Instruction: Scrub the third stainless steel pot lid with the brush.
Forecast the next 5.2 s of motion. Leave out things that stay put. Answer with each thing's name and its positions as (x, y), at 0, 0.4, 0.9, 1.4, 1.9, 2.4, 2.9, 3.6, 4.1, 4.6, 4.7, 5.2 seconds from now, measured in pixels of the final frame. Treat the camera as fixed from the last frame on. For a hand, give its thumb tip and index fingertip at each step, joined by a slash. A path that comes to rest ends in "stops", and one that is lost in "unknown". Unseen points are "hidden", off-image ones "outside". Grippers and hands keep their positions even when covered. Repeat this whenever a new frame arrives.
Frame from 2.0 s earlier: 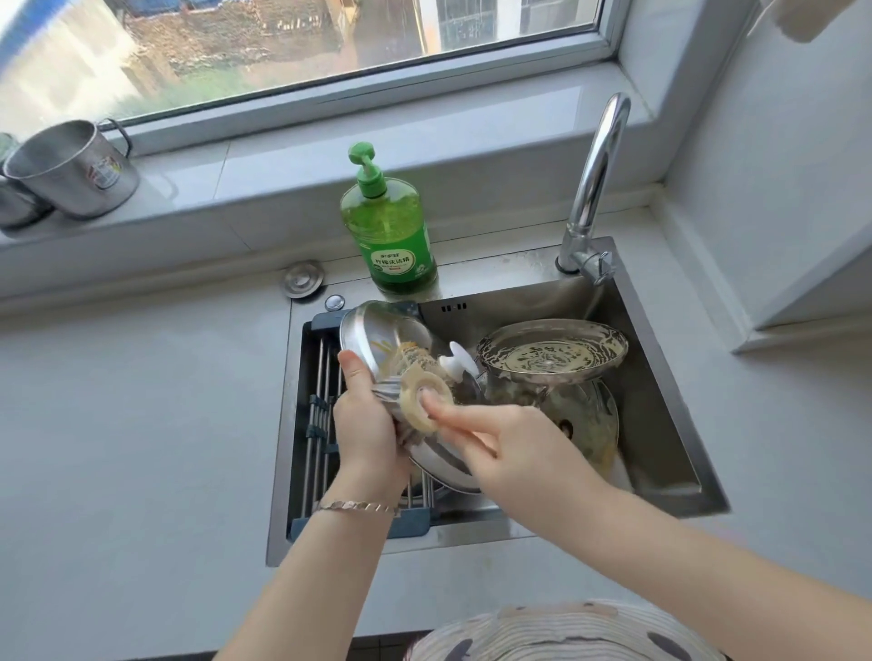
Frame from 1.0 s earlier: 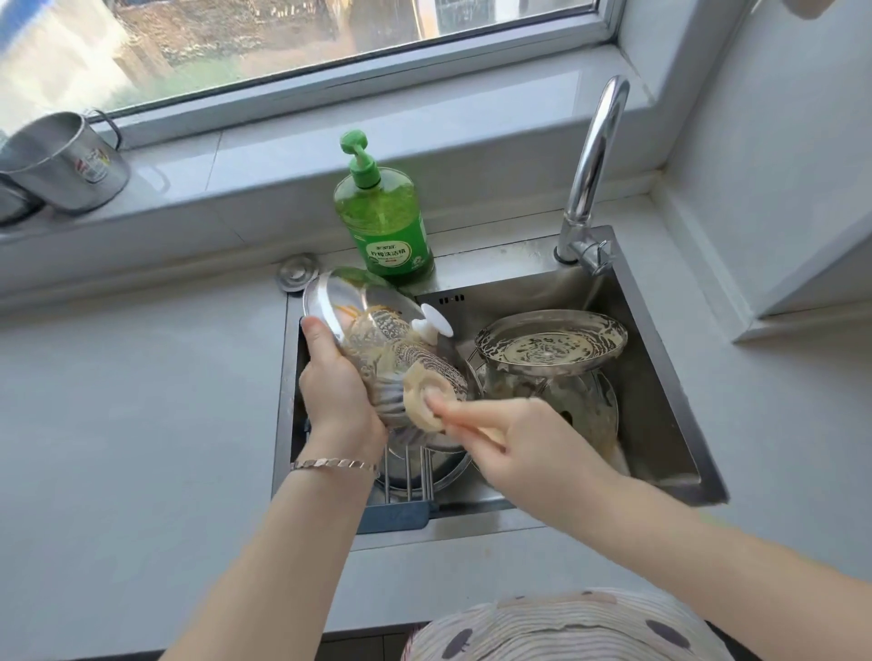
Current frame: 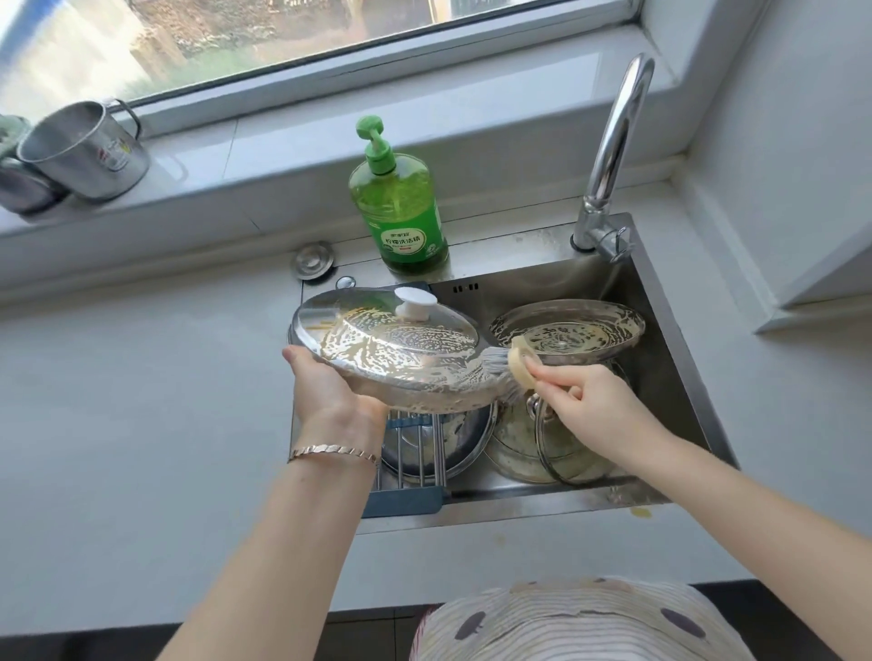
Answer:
stainless steel pot lid with white knob: (401, 349) (427, 366) (429, 368) (396, 352) (472, 404) (484, 392) (431, 370) (429, 364) (411, 344) (422, 360) (420, 361) (451, 401)
long-handled beige dish brush: (518, 364) (505, 348) (521, 355) (502, 394) (521, 311) (545, 299) (487, 395) (532, 372) (499, 381) (537, 362) (543, 373) (525, 382)
left hand: (294, 334)/(341, 326) (324, 317)/(379, 317) (326, 316)/(379, 321) (281, 337)/(329, 329) (386, 311)/(428, 334) (466, 364)/(464, 360) (429, 355)/(420, 352) (405, 342)/(399, 332) (387, 330)/(385, 330) (377, 337)/(385, 330) (377, 340)/(388, 331) (411, 367)/(424, 363)
right hand: (532, 377)/(514, 352) (525, 363)/(500, 343) (536, 366)/(514, 348) (525, 420)/(503, 386) (487, 359)/(514, 357) (507, 333)/(526, 356) (511, 412)/(481, 391) (549, 383)/(526, 362) (519, 406)/(493, 375) (559, 380)/(530, 359) (567, 382)/(540, 363) (549, 397)/(522, 379)

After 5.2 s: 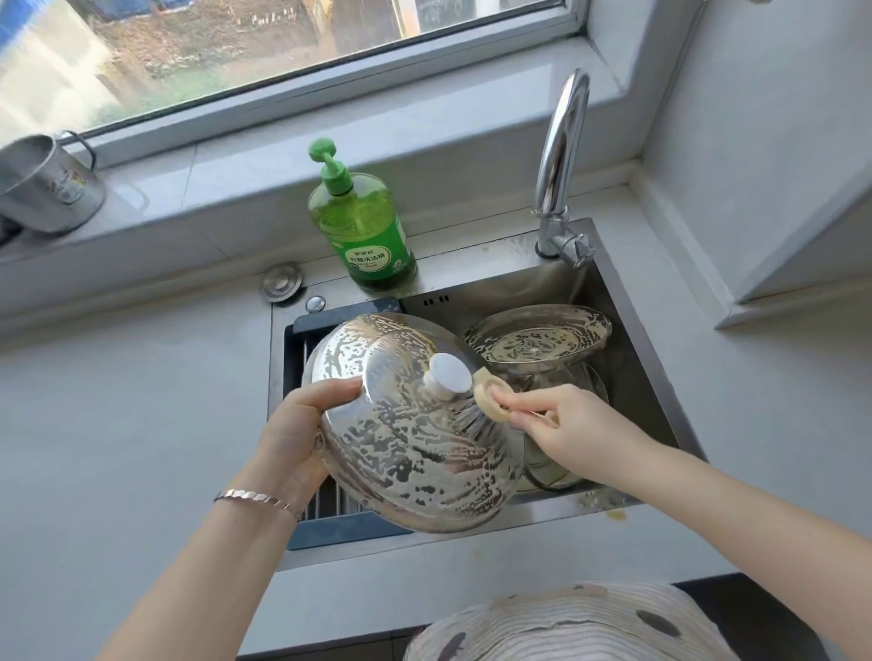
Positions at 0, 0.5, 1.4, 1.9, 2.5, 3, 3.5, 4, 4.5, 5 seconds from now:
stainless steel pot lid with white knob: (413, 421) (382, 392) (447, 368) (394, 367) (402, 382) (364, 356) (355, 366) (379, 372) (413, 407) (421, 412)
long-handled beige dish brush: (488, 397) (503, 411) (512, 287) (441, 371) (472, 382) (488, 381) (444, 387) (474, 392) (501, 368) (534, 365)
left hand: (369, 391)/(385, 384) (326, 378)/(339, 368) (428, 341)/(418, 334) (392, 364)/(386, 357) (392, 370)/(387, 361) (346, 347)/(332, 348) (341, 357)/(327, 365) (340, 370)/(345, 363) (375, 398)/(381, 388) (376, 412)/(385, 401)
right hand: (512, 410)/(485, 393) (529, 430)/(504, 403) (477, 313)/(518, 280) (461, 391)/(439, 364) (491, 404)/(467, 379) (503, 399)/(481, 372) (471, 411)/(443, 376) (498, 416)/(470, 394) (519, 387)/(495, 367) (551, 384)/(531, 360)

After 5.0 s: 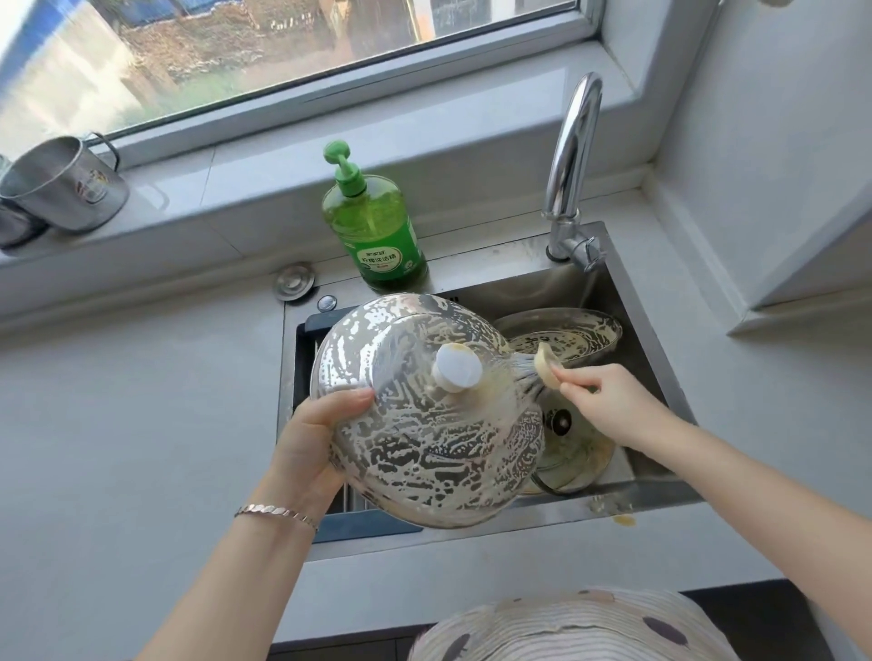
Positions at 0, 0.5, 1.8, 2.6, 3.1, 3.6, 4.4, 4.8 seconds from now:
stainless steel pot lid with white knob: (428, 410) (426, 416) (430, 397) (444, 318) (495, 375) (497, 423) (491, 416) (539, 436)
long-handled beige dish brush: (542, 367) (536, 352) (487, 361) (558, 313) (626, 335) (591, 348) (527, 395) (470, 367)
left hand: (384, 409)/(394, 398) (379, 415)/(392, 390) (433, 400)/(428, 380) (443, 375)/(440, 399) (492, 426)/(459, 415) (428, 471)/(451, 415) (434, 478)/(443, 390) (467, 480)/(477, 388)
right hand: (559, 386)/(540, 362) (552, 361)/(533, 341) (503, 380)/(481, 352) (543, 337)/(548, 311) (592, 394)/(593, 385) (609, 368)/(602, 323) (547, 410)/(515, 391) (499, 390)/(460, 361)

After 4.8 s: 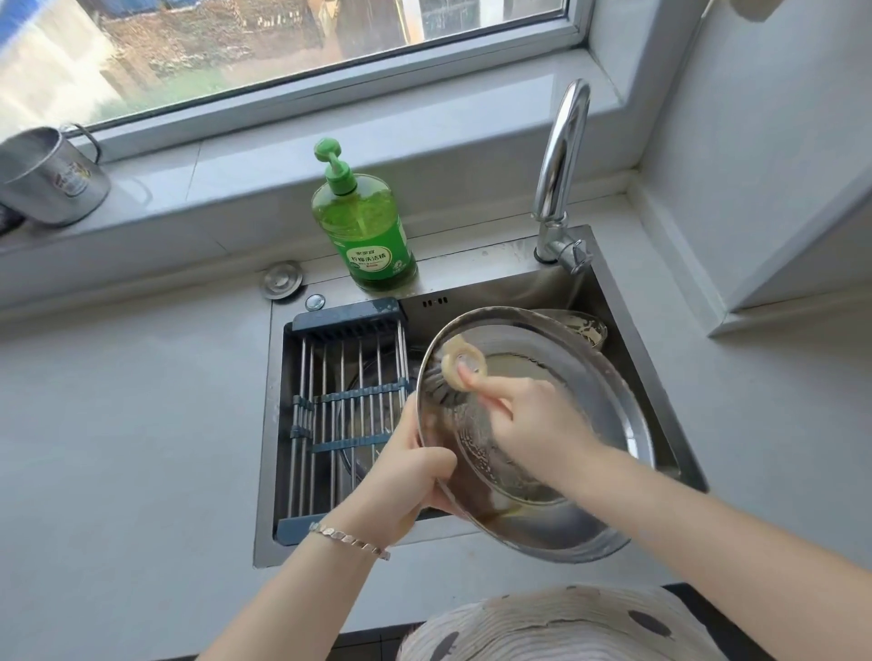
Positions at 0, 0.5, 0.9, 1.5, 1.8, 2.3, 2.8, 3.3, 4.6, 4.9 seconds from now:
stainless steel pot lid with white knob: (529, 433) (522, 426) (522, 449) (508, 424) (481, 424) (475, 413) (461, 413) (462, 431) (471, 423) (487, 445)
long-handled beige dish brush: (461, 365) (448, 362) (460, 363) (445, 370) (496, 385) (538, 404) (540, 412) (504, 490) (440, 483) (430, 385)
left hand: (458, 477)/(467, 386) (438, 472)/(455, 378) (436, 487)/(452, 392) (435, 480)/(437, 388) (415, 478)/(419, 388) (413, 465)/(416, 376) (405, 458)/(407, 372) (392, 390)/(393, 358) (370, 381)/(390, 376) (388, 392)/(413, 394)
right hand: (489, 389)/(451, 360) (480, 387)/(441, 352) (494, 388)/(452, 358) (477, 389)/(435, 361) (520, 406)/(484, 387) (560, 422)/(527, 402) (569, 422)/(528, 398) (536, 502)/(492, 492) (477, 475)/(426, 467) (463, 401)/(420, 377)

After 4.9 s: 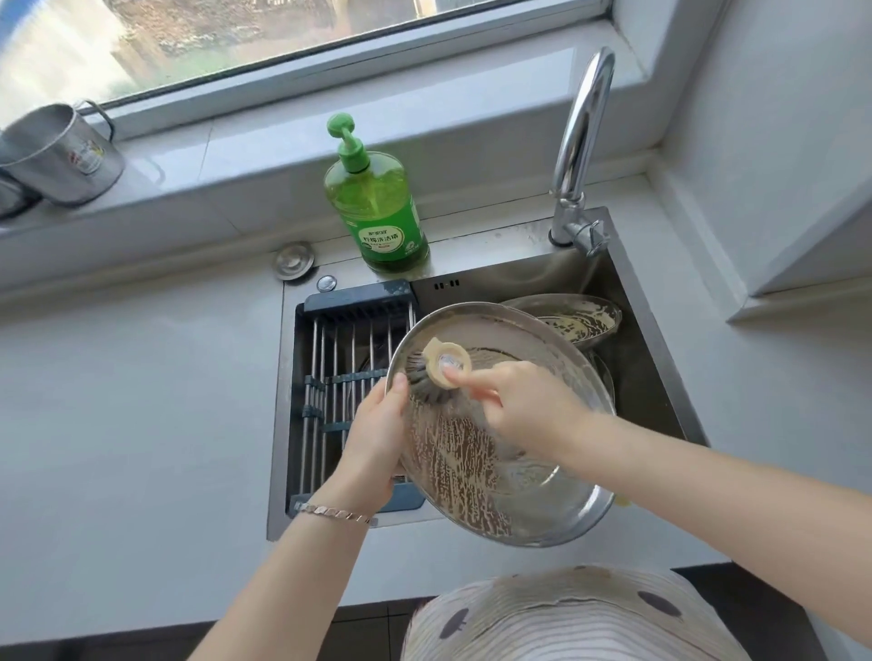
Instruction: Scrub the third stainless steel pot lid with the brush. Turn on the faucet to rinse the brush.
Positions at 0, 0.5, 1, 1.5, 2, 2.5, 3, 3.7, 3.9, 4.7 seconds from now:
stainless steel pot lid with white knob: (499, 425) (460, 409) (483, 424) (588, 415) (578, 438) stops
long-handled beige dish brush: (443, 364) (459, 484) (609, 389) (666, 365) (657, 350) (596, 300) (529, 279) (554, 279) stops
chrome faucet handle: (590, 236) (590, 236) (590, 236) (590, 236) (590, 236) (590, 236) (592, 234) (595, 231) (594, 231) (600, 221)
left hand: (401, 371)/(426, 374) (370, 368)/(388, 362) (397, 431)/(411, 418) (526, 428)/(547, 422) (509, 434)/(499, 423) (568, 267)/(531, 267) (537, 236)/(528, 249) (565, 235)/(554, 253) (561, 238)/(553, 255) (541, 262)/(551, 286)
right hand: (476, 381)/(432, 356) (496, 481)/(445, 477) (624, 412)/(601, 392) (685, 389)/(664, 363) (681, 367)/(648, 346) (608, 326)/(596, 292) (606, 231)/(597, 219) (602, 233)/(605, 234) (602, 233)/(601, 233) (564, 282)/(554, 254)

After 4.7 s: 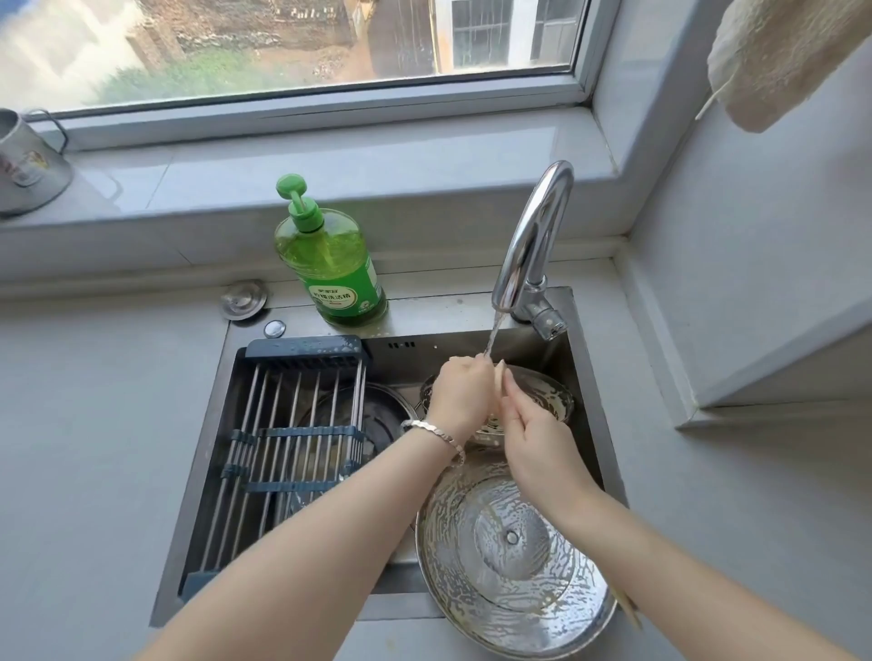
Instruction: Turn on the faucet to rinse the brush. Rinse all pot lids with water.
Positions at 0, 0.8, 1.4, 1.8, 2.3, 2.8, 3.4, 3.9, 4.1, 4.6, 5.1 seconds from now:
long-handled beige dish brush: (497, 384) (485, 399) (488, 401) (478, 396) (495, 383) (492, 386) (505, 381) (497, 395) (509, 416) (577, 426) (635, 409)
left hand: (485, 357)/(494, 383) (480, 373)/(486, 378) (484, 376)/(489, 390) (470, 367)/(475, 380) (487, 353)/(488, 367) (482, 355)/(485, 369) (489, 364)/(499, 366) (474, 363)/(490, 388) (462, 407)/(474, 415) (424, 473)/(425, 476) (428, 519)/(428, 525)
right hand: (500, 392)/(496, 355) (488, 415)/(486, 364) (497, 405)/(479, 379) (545, 309)/(537, 339) (550, 328)/(550, 338) (555, 326)/(551, 339) (492, 369)/(476, 376) (485, 396)/(480, 404) (513, 420)/(518, 375) (584, 450)/(580, 412) (640, 439)/(655, 409)

